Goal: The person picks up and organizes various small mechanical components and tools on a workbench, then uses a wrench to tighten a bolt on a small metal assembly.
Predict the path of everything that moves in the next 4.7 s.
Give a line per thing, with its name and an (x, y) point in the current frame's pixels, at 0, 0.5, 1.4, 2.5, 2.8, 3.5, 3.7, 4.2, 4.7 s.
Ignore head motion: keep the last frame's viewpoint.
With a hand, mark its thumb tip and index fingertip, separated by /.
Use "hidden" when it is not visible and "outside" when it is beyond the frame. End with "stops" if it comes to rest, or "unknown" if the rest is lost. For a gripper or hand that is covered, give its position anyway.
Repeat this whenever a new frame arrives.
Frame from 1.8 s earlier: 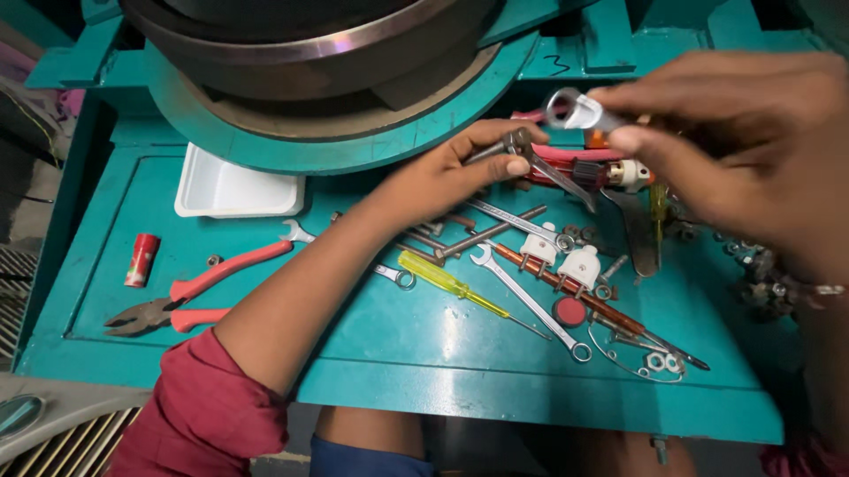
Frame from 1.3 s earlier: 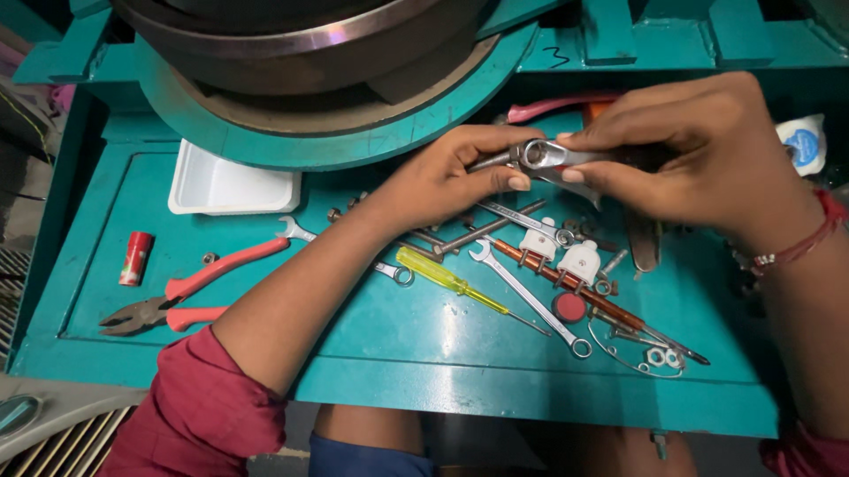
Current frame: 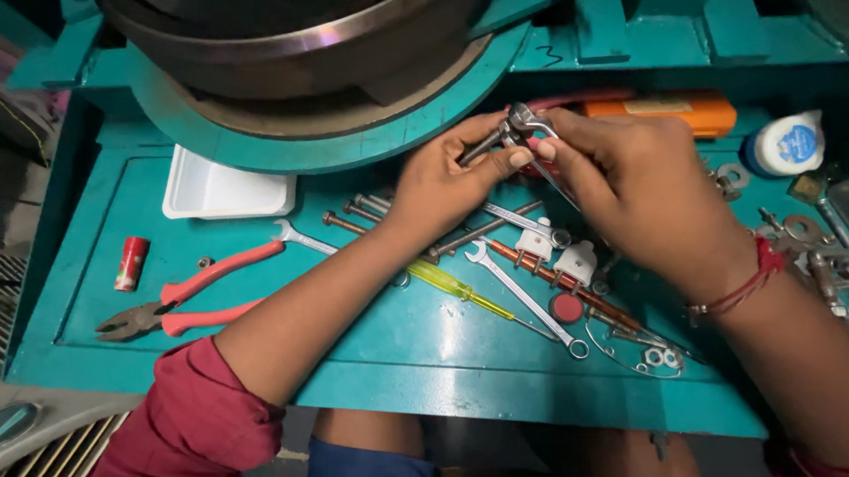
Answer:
long chrome ring spanner: (536, 125) (529, 141) (549, 127) (597, 131) (604, 128) (591, 140) (587, 138) (588, 141) (582, 156)
steel hex bolt with nut: (488, 142) (483, 146) (482, 127) (543, 129) (545, 131) (545, 142) (545, 140) (535, 145) (525, 157)
dark steel open-end wrench: (554, 182) (547, 176) (531, 166) (613, 178) (583, 151) (573, 163) (571, 161) (573, 166) (566, 180)
left hand: (520, 157)/(524, 117) (531, 165)/(518, 159) (513, 132)/(508, 157) (534, 152)/(534, 126) (532, 155)/(534, 129) (534, 166)/(537, 119) (536, 166)/(557, 116) (545, 172)/(560, 107) (550, 184)/(546, 135)
right hand: (543, 149)/(540, 117) (548, 163)/(535, 141) (548, 188)/(556, 159) (602, 154)/(595, 177) (609, 152)/(593, 169) (594, 162)/(593, 187) (590, 161)/(584, 187) (581, 162)/(567, 184) (568, 174)/(575, 196)

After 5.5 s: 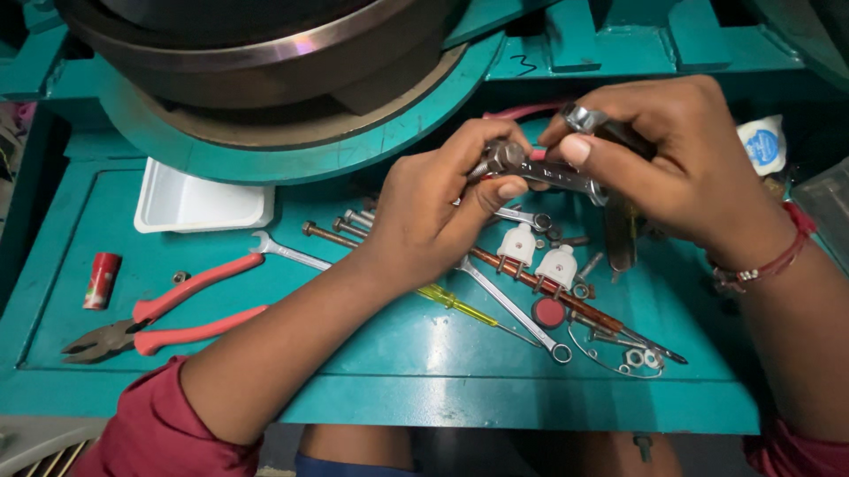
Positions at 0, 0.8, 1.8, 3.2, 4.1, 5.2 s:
long chrome ring spanner: (610, 130) (575, 191) (568, 198) (646, 32) (648, 61) (651, 80)
steel hex bolt with nut: (496, 160) (516, 200) (517, 200) (477, 138) (490, 123) (476, 112)
dark steel open-end wrench: (557, 176) hidden hidden (551, 175) (579, 155) (573, 144)
left hand: (522, 185)/(523, 143) (552, 226)/(553, 167) (549, 229)/(552, 170) (497, 143)/(518, 127) (496, 141)/(524, 125) (491, 130)/(518, 119)
right hand: (571, 146)/(558, 136) (548, 210)/(590, 167) (545, 217)/(590, 185) (816, 72)/(757, 62) (767, 23)/(756, 20) (732, 79)/(765, 69)

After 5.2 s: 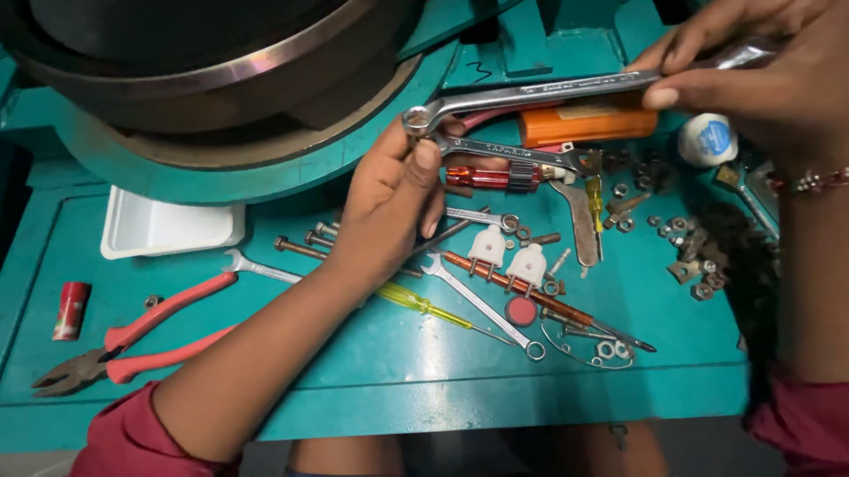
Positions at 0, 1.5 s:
long chrome ring spanner: (584, 87) (567, 115)
steel hex bolt with nut: (417, 127) (431, 144)
left hand: (429, 144)/(460, 131) (443, 167)/(463, 127)
right hand: (655, 83)/(682, 71) (620, 123)/(620, 95)

